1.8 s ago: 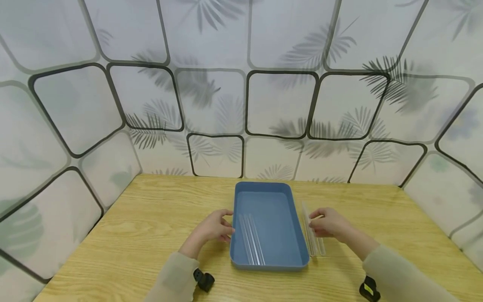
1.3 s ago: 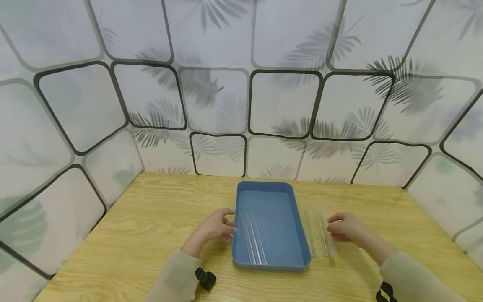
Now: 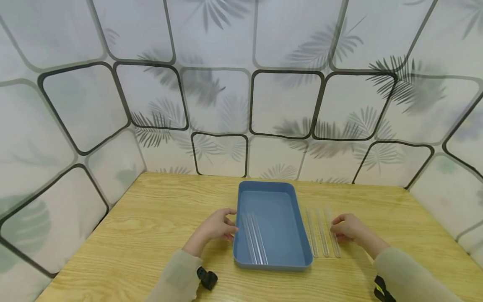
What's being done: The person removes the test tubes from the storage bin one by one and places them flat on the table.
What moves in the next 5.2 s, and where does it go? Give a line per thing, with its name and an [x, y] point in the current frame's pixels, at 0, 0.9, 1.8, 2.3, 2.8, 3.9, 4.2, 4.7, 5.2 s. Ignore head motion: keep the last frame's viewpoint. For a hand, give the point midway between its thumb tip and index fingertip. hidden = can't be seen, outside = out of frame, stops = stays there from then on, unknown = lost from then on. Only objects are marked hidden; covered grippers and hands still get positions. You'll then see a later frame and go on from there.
right hand: [332, 228] [331, 228] [332, 228] [332, 226] [333, 222] [305, 211] [299, 210] [288, 219] [281, 229]

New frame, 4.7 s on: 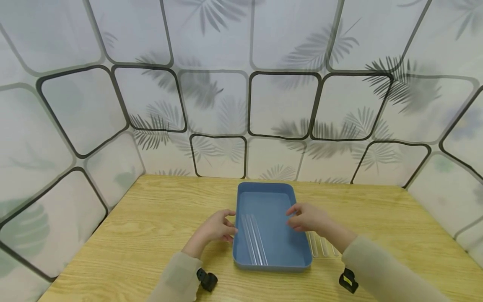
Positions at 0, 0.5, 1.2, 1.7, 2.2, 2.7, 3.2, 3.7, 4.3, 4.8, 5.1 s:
right hand: [287, 220] [281, 230] [270, 235] [263, 237] [258, 239] [256, 239] [252, 236] [251, 235] [251, 236] [253, 234] [254, 232]

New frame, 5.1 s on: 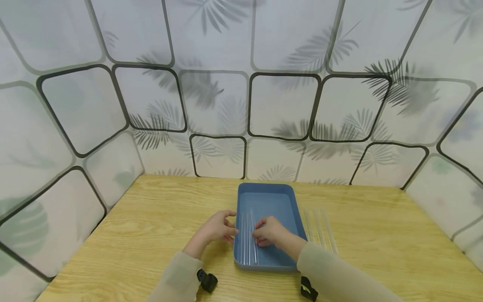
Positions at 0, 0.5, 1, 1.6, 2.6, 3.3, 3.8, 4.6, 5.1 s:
clear test tube: [254, 237] [256, 232] [262, 231] [278, 229] [292, 230] [306, 229] [319, 231] [338, 234] [340, 233]
right hand: [254, 232] [255, 225] [260, 224] [277, 223] [291, 223] [305, 222] [317, 225] [336, 227] [340, 228]

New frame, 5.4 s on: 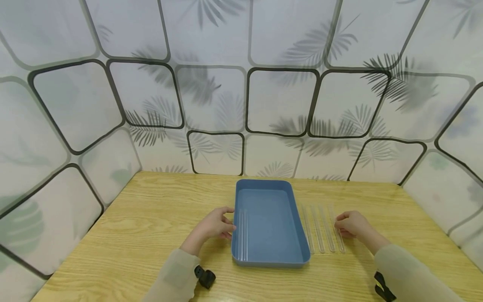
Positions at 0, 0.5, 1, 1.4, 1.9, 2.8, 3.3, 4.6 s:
right hand: [336, 224] [335, 224] [337, 225] [338, 224] [338, 218] [312, 214] [301, 212] [269, 229]

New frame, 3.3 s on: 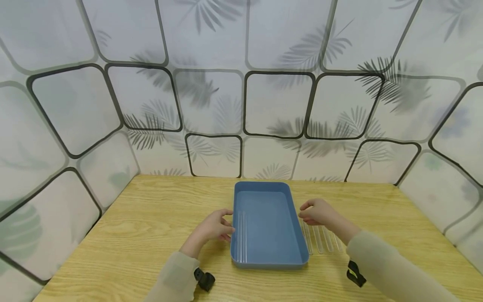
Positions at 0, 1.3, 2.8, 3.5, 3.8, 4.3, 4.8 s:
right hand: [299, 213] [268, 230] [244, 236] stops

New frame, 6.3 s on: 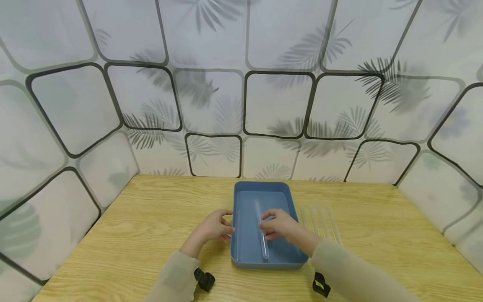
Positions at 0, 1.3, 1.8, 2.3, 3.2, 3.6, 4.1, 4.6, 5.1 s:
clear test tube: [262, 230] [277, 228] [287, 225] [300, 223] [337, 225] [343, 226] [346, 227] stops
right hand: [259, 223] [275, 220] [285, 216] [298, 216] [334, 219] [339, 220] [345, 221] [344, 225] [344, 226]

